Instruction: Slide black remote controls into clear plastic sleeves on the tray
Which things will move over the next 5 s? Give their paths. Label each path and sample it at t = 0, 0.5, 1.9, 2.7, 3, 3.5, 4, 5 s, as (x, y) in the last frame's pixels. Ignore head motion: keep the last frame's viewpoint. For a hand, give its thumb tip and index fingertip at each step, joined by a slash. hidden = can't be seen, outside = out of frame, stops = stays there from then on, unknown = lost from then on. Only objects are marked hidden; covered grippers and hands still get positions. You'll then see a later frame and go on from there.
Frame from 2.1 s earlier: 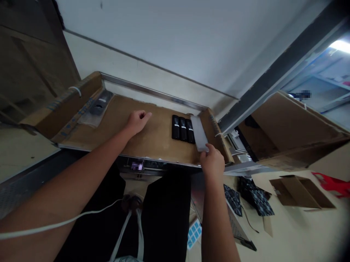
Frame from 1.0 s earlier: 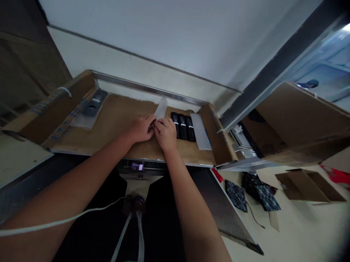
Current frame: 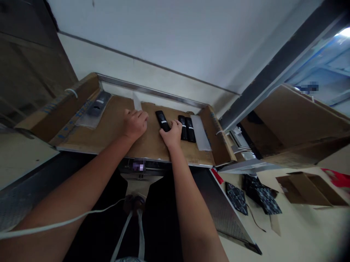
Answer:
black remote control: (164, 123) (162, 121) (163, 124) (157, 120) (152, 119) (150, 120) (146, 116) (146, 116)
clear plastic sleeve: (137, 105) (137, 110) (134, 105) (137, 104) (142, 109) (142, 110) (144, 114) (148, 118)
left hand: (143, 121)/(146, 122) (150, 126)/(152, 124) (149, 117)/(155, 115) (152, 115)/(156, 116) (155, 119)/(159, 120) (154, 121)/(158, 122) (157, 126)/(160, 126) (147, 116)/(142, 116)
right hand: (163, 129)/(169, 121) (162, 127)/(166, 126) (176, 120)/(176, 125) (165, 122)/(165, 121) (160, 127)/(162, 121) (159, 128)/(162, 120) (155, 127)/(161, 124) (158, 123)/(161, 125)

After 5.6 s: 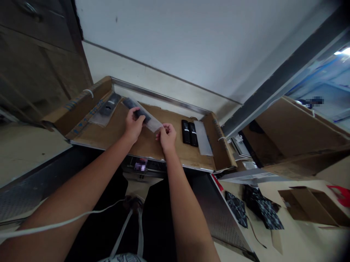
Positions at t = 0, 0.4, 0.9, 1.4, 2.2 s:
black remote control: (138, 111) (136, 107) (136, 107) (134, 108) (128, 108)
clear plastic sleeve: (143, 115) (142, 112) (141, 112) (139, 113) (127, 111)
left hand: (144, 116)/(140, 109) (146, 117)/(142, 107) (146, 118)/(141, 108) (144, 117)/(138, 108) (124, 118)/(121, 113)
right hand: (159, 124)/(162, 126) (153, 129)/(154, 128) (154, 131)/(154, 129) (158, 132)/(158, 128) (161, 126)/(161, 127)

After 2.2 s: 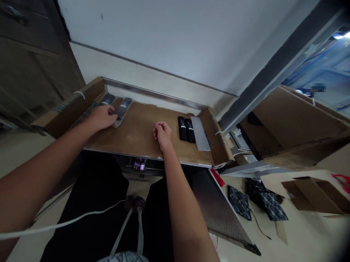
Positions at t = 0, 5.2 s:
black remote control: (122, 108) (115, 108)
clear plastic sleeve: (121, 111) (112, 112)
right hand: (156, 124)/(156, 125) (174, 132)/(180, 126)

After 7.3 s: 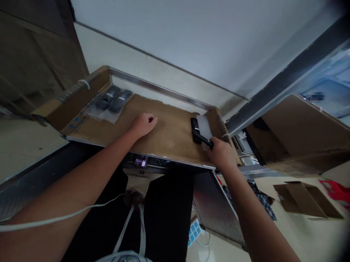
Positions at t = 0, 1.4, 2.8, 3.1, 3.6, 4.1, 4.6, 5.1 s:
black remote control: (203, 139) (188, 126) (176, 133) (174, 136) (172, 141) stops
clear plastic sleeve: (205, 130) (166, 119) (149, 112) (149, 111) (148, 109) (154, 109) stops
left hand: (156, 119)/(152, 125) (164, 130)/(161, 126) (158, 126)/(158, 125) (159, 127)/(157, 129) (158, 122)/(157, 124) (158, 123)/(161, 125) stops
right hand: (208, 146)/(209, 145) (176, 129)/(178, 130) (173, 128)/(173, 133) (170, 129)/(172, 134) (163, 133)/(167, 139) (166, 131)/(166, 124) (165, 134)/(166, 125) (166, 136)/(167, 124)

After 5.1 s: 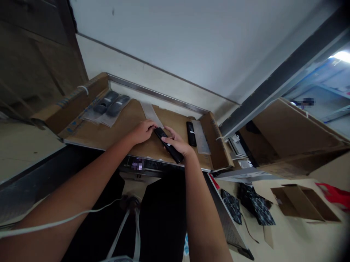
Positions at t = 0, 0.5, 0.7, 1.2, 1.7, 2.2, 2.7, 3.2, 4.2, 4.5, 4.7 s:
black remote control: (168, 145) (168, 145) (168, 145) (168, 144) (166, 145) (166, 144) (167, 144) (163, 139) (159, 133) (162, 132) (161, 130)
left hand: (154, 127)/(157, 129) (155, 127)/(158, 129) (154, 127)/(158, 129) (155, 127)/(158, 128) (157, 128)/(160, 129) (156, 132)/(158, 131) (158, 135)/(161, 134) (156, 131)/(159, 129) (155, 128)/(156, 126) (157, 128)/(156, 127) (158, 130)/(158, 128)
right hand: (161, 138)/(163, 127) (160, 138)/(161, 129) (160, 139)/(161, 128) (160, 137)/(161, 129) (157, 138)/(160, 129) (160, 135)/(162, 135) (160, 133)/(167, 134) (160, 136)/(164, 131) (159, 143)/(162, 129) (161, 134)/(164, 129) (160, 132)/(165, 131)

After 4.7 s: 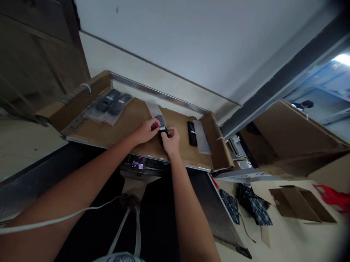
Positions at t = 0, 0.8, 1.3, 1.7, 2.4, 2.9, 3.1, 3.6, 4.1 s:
black remote control: (162, 129) (158, 126) (159, 122) (157, 119) (154, 118) (154, 121) (152, 118) (143, 113) (162, 127)
clear plastic sleeve: (155, 113) (157, 115) (156, 115) (155, 116) (153, 117) (154, 121) (153, 121) (146, 118) (161, 134)
left hand: (159, 129)/(160, 128) (156, 126)/(156, 124) (157, 127)/(157, 126) (160, 131)/(157, 129) (157, 129)/(155, 131) (156, 118)/(154, 112) (155, 118)/(153, 108) (142, 106)/(138, 96) (160, 110)/(159, 110)
right hand: (162, 131)/(166, 130) (159, 129)/(165, 131) (160, 130)/(167, 129) (159, 129)/(163, 127) (159, 130)/(160, 128) (160, 129)/(160, 127) (161, 133)/(162, 130) (161, 138)/(161, 134) (162, 135)/(162, 137)

